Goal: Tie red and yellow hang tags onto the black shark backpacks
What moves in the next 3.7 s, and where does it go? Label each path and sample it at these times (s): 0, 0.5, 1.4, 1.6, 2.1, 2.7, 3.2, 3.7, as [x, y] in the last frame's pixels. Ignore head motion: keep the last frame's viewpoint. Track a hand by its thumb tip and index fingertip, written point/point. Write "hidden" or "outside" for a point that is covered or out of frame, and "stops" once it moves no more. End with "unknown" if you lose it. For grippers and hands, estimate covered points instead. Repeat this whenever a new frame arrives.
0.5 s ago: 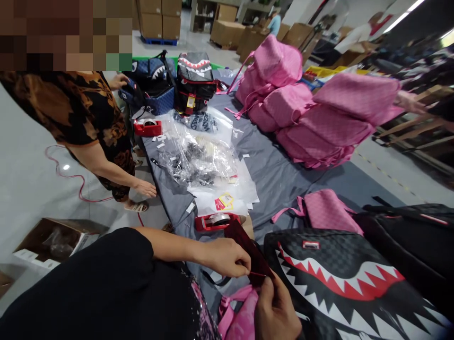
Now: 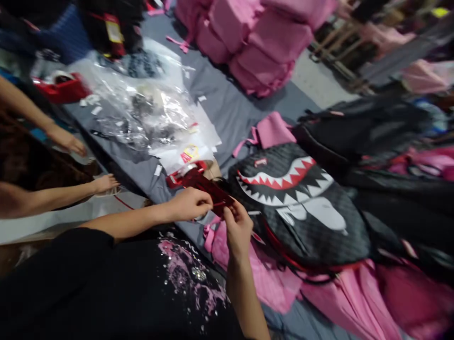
shiny dark red hang tag: [210, 191] [225, 209] [234, 219] [239, 215] [257, 230] [245, 225] [244, 229] [239, 235]
bright red hang tag with string: hidden hidden [215, 238] [225, 237] [219, 236] hidden hidden hidden
left hand: [212, 209]/[213, 214] [224, 226]/[220, 231] [231, 224]/[229, 226] [232, 208]/[229, 209] [237, 228]/[230, 228] [239, 238]/[236, 242] [239, 241]/[237, 246] [238, 236]/[239, 237]
right hand: [227, 208]/[226, 199] [234, 227]/[236, 212] [245, 237]/[249, 224] [252, 238]/[255, 228] [273, 241]/[268, 242] [256, 243]/[256, 232] [250, 247]/[250, 231] [243, 246]/[240, 230]

